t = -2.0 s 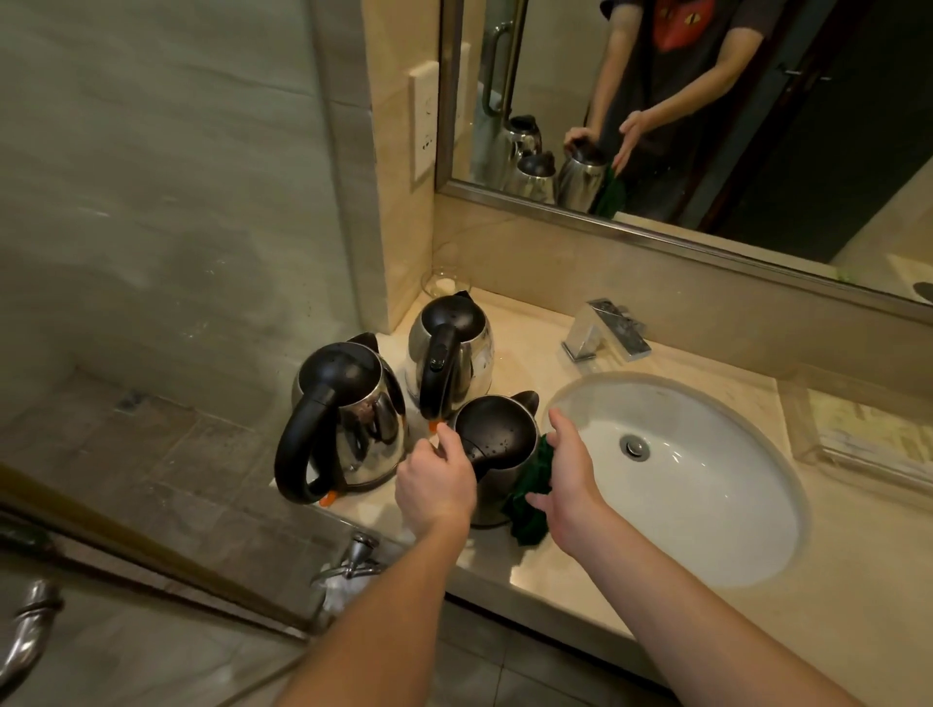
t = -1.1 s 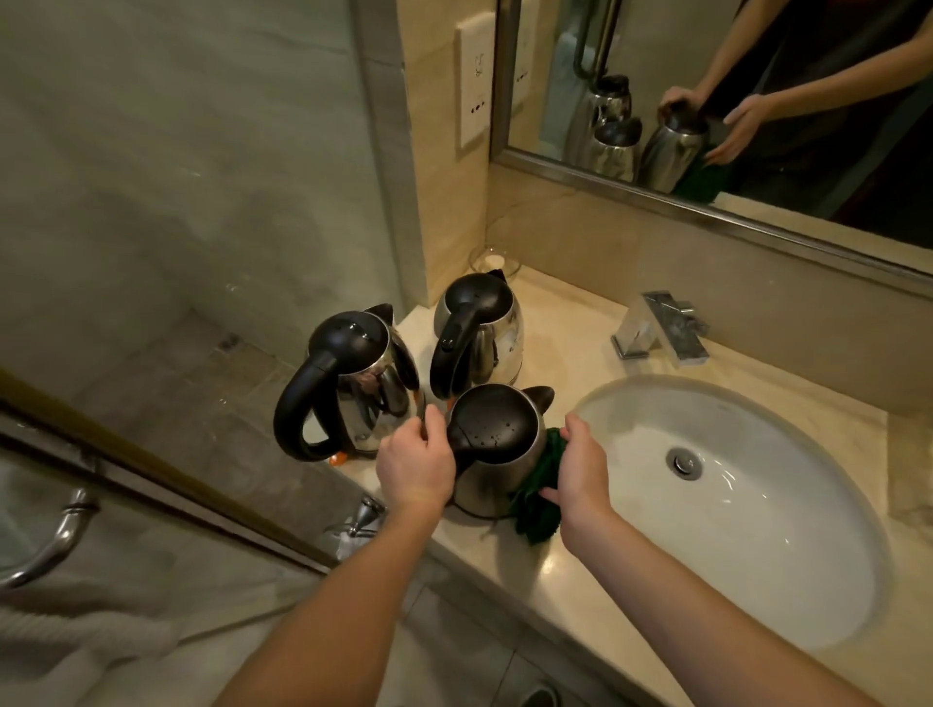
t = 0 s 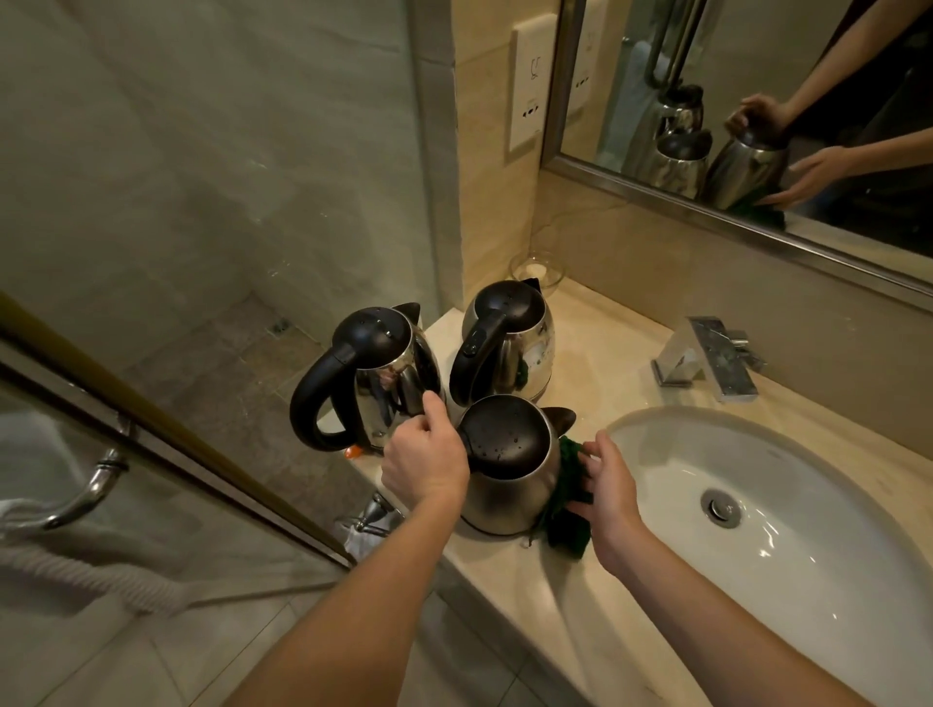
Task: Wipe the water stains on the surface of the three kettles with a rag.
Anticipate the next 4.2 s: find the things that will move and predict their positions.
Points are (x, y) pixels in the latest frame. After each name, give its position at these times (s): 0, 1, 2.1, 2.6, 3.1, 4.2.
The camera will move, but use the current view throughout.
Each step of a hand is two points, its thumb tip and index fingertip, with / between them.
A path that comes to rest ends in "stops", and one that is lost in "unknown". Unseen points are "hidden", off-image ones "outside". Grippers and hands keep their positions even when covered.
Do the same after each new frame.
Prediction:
brushed steel kettle: (507, 462) (505, 471) (505, 478) stops
green rag: (567, 500) (575, 481) (555, 424) (564, 453) (538, 421) (520, 415)
left hand: (422, 390)/(451, 438) (437, 383)/(454, 432) (442, 379)/(455, 430) (444, 379)/(455, 431) (444, 378)/(456, 427) (451, 366)/(456, 416)
right hand: (597, 433)/(580, 441) (606, 407)/(571, 419) (582, 370)/(549, 386) (571, 376)/(540, 402) (567, 373)/(527, 400) (528, 359)/(498, 386)

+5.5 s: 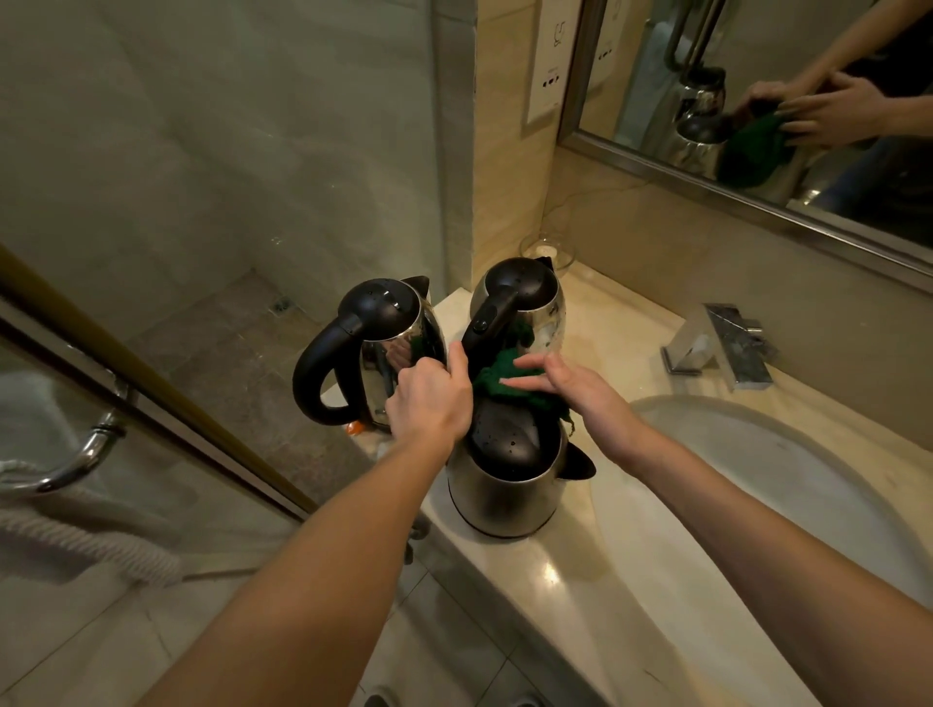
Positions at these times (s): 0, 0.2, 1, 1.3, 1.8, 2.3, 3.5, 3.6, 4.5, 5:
brushed steel kettle: (509, 465) (509, 469) (508, 472) (512, 463) (516, 462) (524, 461) (640, 332) (641, 326) stops
green rag: (515, 378) (518, 378) (516, 396) (537, 391) (579, 513) (544, 535) (659, 376) (657, 367) (631, 391) (573, 404)
left hand: (455, 336)/(456, 384) (452, 338)/(455, 382) (454, 341)/(449, 377) (452, 342)/(455, 386) (452, 346)/(456, 396) (481, 365)/(473, 413) (597, 277)/(607, 310) (602, 272)/(612, 305) (592, 282)/(568, 296) (480, 286)/(478, 316)
right hand: (539, 352)/(507, 372) (521, 409)/(500, 392) (525, 464)/(499, 407) (546, 363)/(528, 365) (624, 426)/(597, 435) (603, 471)/(579, 463) (696, 309)/(701, 317) (696, 303)/(695, 310) (679, 341)/(666, 344) (621, 353)/(613, 356)

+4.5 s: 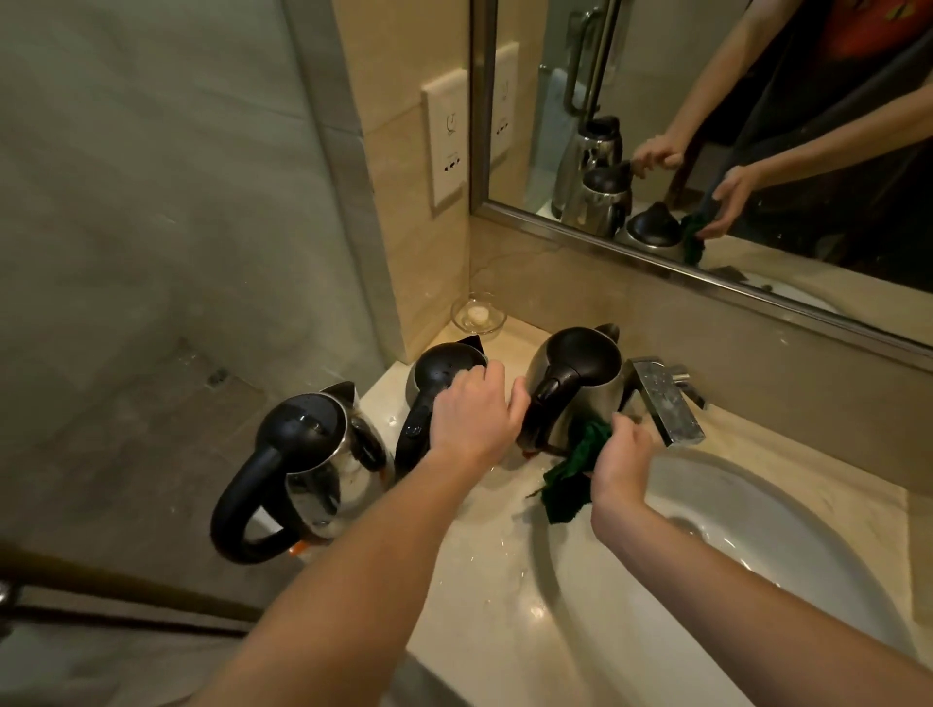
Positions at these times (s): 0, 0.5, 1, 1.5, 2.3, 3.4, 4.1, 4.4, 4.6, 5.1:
polished steel kettle: (442, 391) (455, 406) (454, 429) (458, 481) (464, 496) (467, 498) (468, 496) (467, 495) (469, 498) (471, 502)
green rag: (573, 474) (518, 501) (518, 515) (481, 543) (472, 602) (479, 573) (497, 565) (495, 552) (505, 551) (514, 549)
left hand: (518, 372)/(497, 385) (408, 384)/(412, 409) (410, 413)/(426, 432) (414, 476)/(434, 486) (404, 474)/(416, 496) (416, 465)/(425, 503) (424, 459)/(425, 499) (422, 455)/(424, 497) (420, 455)/(423, 499) (421, 451)/(415, 501)
right hand: (611, 418)/(600, 420) (556, 442)/(550, 443) (563, 456)/(559, 456) (539, 482)/(535, 477) (518, 501)/(495, 511) (543, 504)/(536, 498) (550, 509)/(541, 504) (543, 479)/(533, 473) (543, 473)/(536, 469) (564, 471)/(550, 466)

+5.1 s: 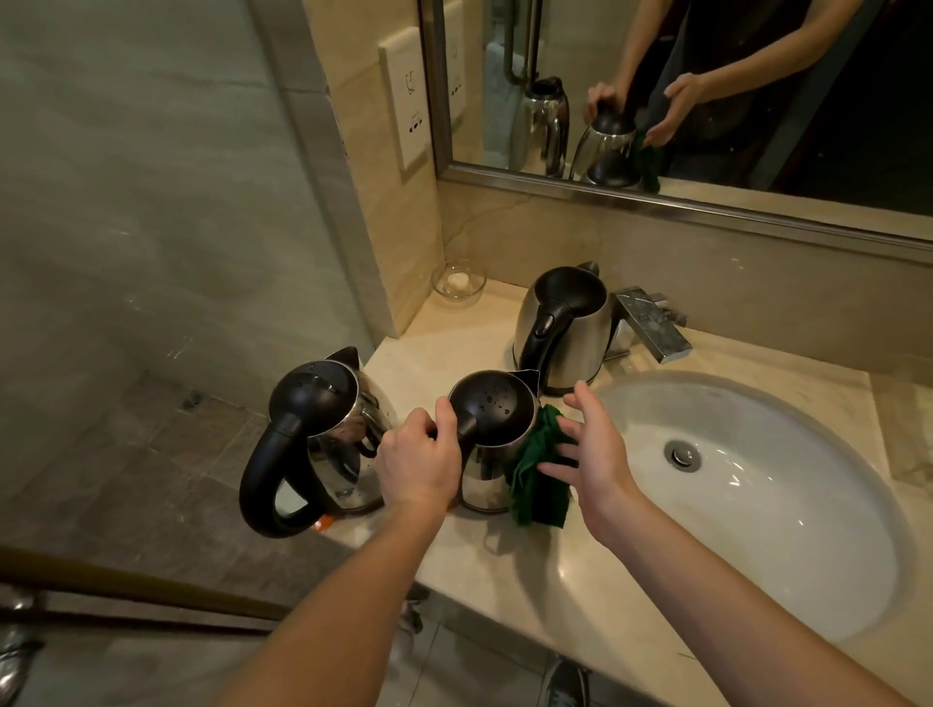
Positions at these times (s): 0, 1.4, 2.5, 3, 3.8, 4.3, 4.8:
polished steel kettle: (491, 437) (491, 443) (495, 452) (497, 448) (511, 463) stops
green rag: (541, 469) (552, 470) (556, 435) (550, 433) (555, 420) (514, 389) (487, 402)
left hand: (437, 394)/(439, 443) (415, 382)/(427, 433) (429, 372)/(433, 424) (410, 367)/(429, 422) (434, 375)/(438, 436) stops
right hand: (576, 385)/(560, 390) (583, 382)/(566, 404) (564, 366)/(537, 385) (554, 383)/(533, 391) (558, 382)/(532, 393) (526, 354)/(502, 375) (500, 369)/(482, 390)

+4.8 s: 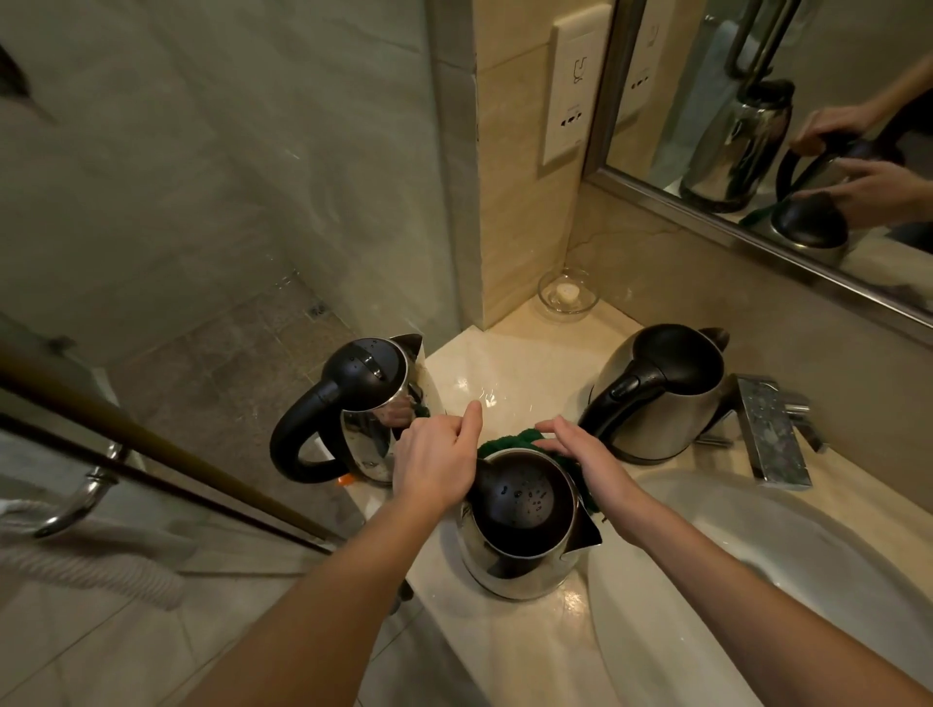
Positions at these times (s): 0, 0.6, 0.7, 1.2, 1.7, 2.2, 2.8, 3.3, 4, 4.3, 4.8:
polished steel kettle: (520, 522) (520, 523) (519, 523) (517, 523) (508, 527) (518, 521) (503, 511) (501, 465) (528, 403) (517, 403) (517, 403)
green rag: (528, 443) (507, 438) (502, 442) (509, 437) (519, 485) (544, 457) (501, 600) (506, 542) (541, 466) (511, 503) (404, 529)
left hand: (476, 397)/(463, 458) (477, 396)/(462, 457) (476, 396)/(463, 456) (479, 392)/(471, 440) (480, 388)/(470, 431) (478, 391)/(468, 441) (436, 402)/(435, 440) (413, 410)/(433, 436) (456, 355)/(461, 381) (493, 374)/(469, 389) (315, 347)/(311, 357)
right hand: (553, 416)/(530, 427) (525, 406)/(503, 422) (523, 405)/(504, 424) (529, 451)/(512, 427) (477, 612)/(493, 514) (578, 439)/(570, 429) (577, 552)/(575, 545) (571, 487)/(569, 481) (605, 437)/(598, 434) (570, 475)/(561, 468) (455, 475)/(452, 472)

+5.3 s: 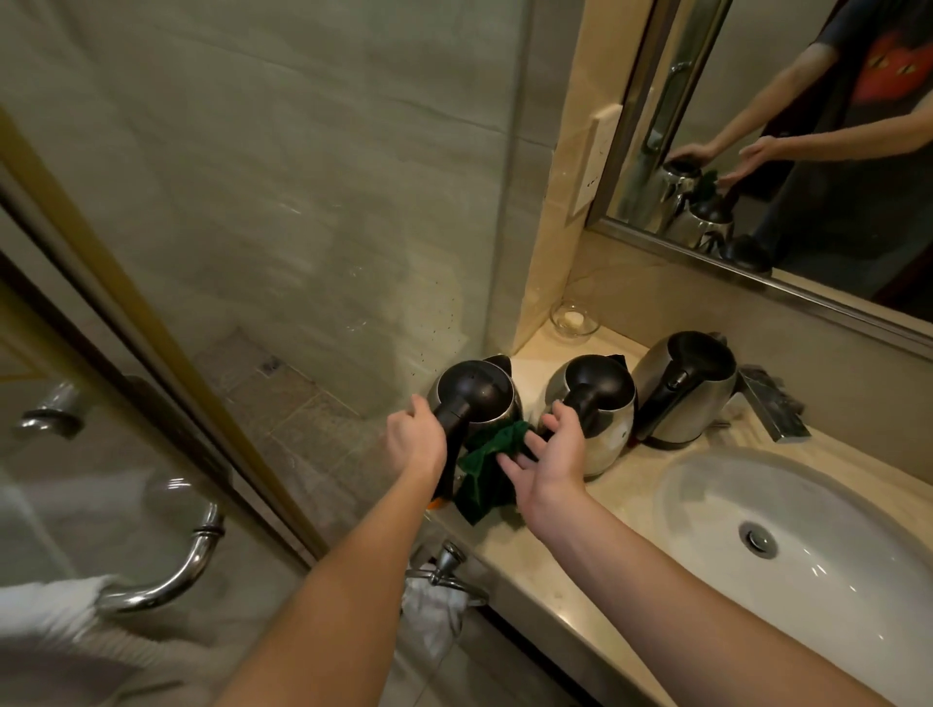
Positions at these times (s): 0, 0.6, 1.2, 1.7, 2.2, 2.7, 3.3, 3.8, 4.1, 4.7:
green rag: (488, 471) (471, 494) (488, 489) (496, 490) (488, 474) (494, 472) (489, 491) (506, 451) (513, 464) (523, 426)
right hand: (547, 406)/(543, 414) (524, 421)/(512, 423) (528, 427)/(524, 429) (551, 418)/(552, 425) (539, 400)/(529, 410) (544, 391)/(530, 402) (535, 406)/(517, 419) (538, 395)/(534, 392) (533, 403)/(533, 411) (528, 371)/(522, 370)

